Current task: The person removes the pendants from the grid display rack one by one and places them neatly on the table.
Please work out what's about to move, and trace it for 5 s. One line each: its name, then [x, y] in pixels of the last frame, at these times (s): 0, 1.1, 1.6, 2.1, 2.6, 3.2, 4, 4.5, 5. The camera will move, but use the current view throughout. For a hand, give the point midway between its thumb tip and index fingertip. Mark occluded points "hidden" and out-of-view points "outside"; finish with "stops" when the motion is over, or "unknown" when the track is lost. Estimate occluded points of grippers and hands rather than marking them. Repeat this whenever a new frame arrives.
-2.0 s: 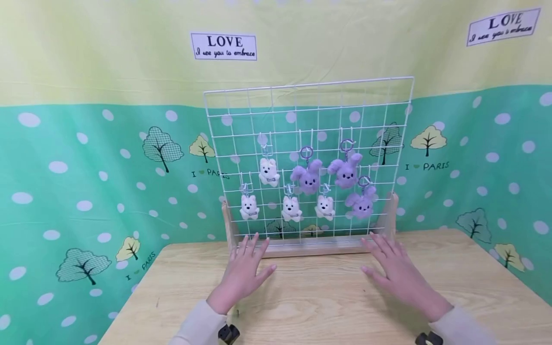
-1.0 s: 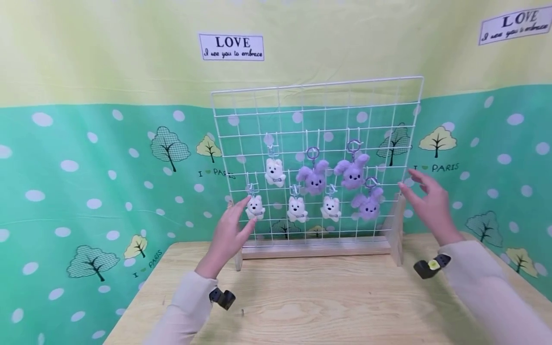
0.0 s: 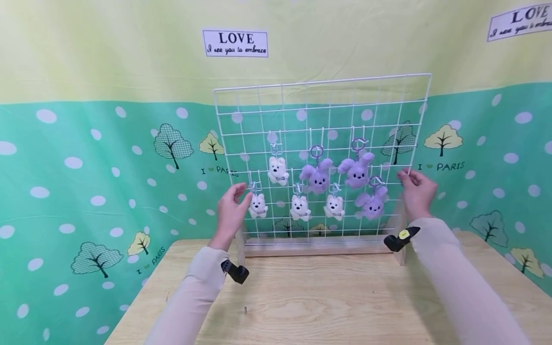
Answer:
white plush bear pendant: [258, 205] [261, 206] [261, 204] [260, 205] [259, 206] [260, 208] [259, 210] [254, 215] [250, 239]
left hand: [245, 189] [252, 187] [253, 187] [251, 188] [253, 186] [253, 190] [252, 193] [248, 199] [241, 225]

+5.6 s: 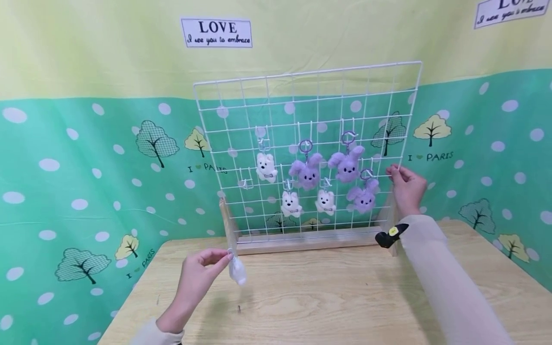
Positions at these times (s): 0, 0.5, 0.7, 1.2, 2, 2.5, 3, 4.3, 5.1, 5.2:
white plush bear pendant: [237, 270] [241, 297] [242, 298] [251, 287] [251, 282] stops
left hand: [226, 258] [233, 283] [236, 285] [245, 271] [246, 267] [242, 262] [240, 232] [258, 146] [263, 143] [263, 143]

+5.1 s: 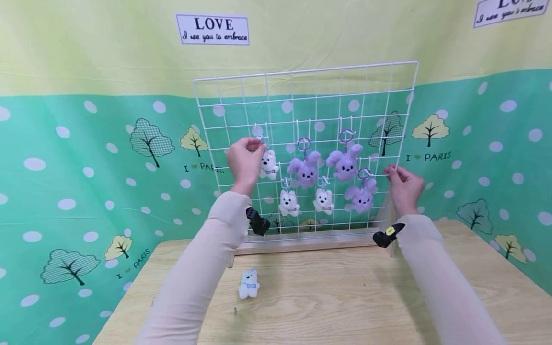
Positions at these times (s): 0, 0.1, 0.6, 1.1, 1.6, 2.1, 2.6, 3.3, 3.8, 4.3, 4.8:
white plush bear pendant: [268, 165] [269, 164] [272, 163] [270, 163] [267, 164] [267, 168] [263, 184] [267, 233] [270, 271] [268, 295] [271, 291]
left hand: [260, 142] [260, 142] [263, 141] [262, 140] [261, 141] [260, 143] [255, 162] [259, 217] [261, 258] [260, 281] [262, 276]

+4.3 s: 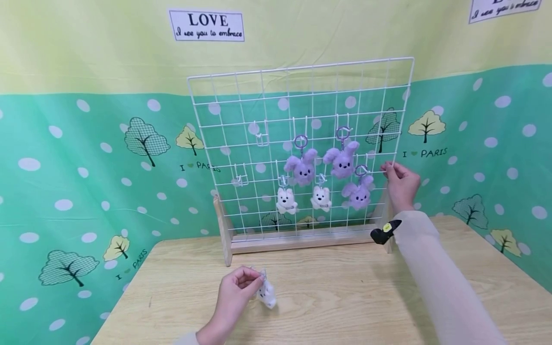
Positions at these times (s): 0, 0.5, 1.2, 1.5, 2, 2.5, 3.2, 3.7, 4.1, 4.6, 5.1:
white plush bear pendant: [267, 293] [269, 289] [268, 280] stops
left hand: [258, 280] [260, 274] [260, 259] [262, 258] [263, 257] [264, 256] [263, 246] [270, 213] [274, 190] [280, 183] [281, 182]

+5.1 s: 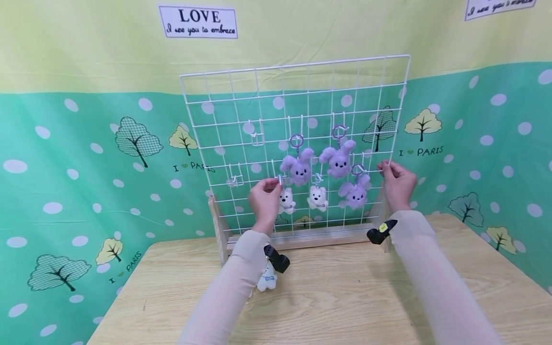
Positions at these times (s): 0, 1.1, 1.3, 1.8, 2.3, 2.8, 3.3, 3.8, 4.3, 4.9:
white plush bear pendant: [286, 200] [288, 199] [287, 200] [289, 206] [293, 226] [295, 255] [296, 285] [291, 284] [290, 276] [290, 274]
left hand: [277, 182] [279, 183] [279, 184] [282, 189] [286, 209] [287, 240] [288, 268] [284, 271] [284, 261] [284, 255]

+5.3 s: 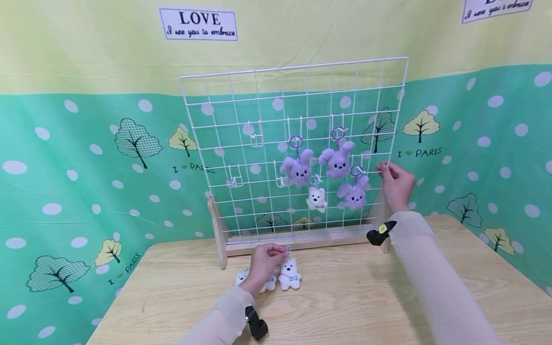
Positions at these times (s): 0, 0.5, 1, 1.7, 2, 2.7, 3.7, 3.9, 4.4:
purple plush bunny pendant: [298, 170] [298, 170] [298, 170] [298, 170] [298, 170] [299, 169] [301, 168] [300, 169] [304, 194]
left hand: [284, 255] [283, 258] [284, 244] [282, 171] [285, 154] [290, 141] [290, 136] [290, 138] [296, 165]

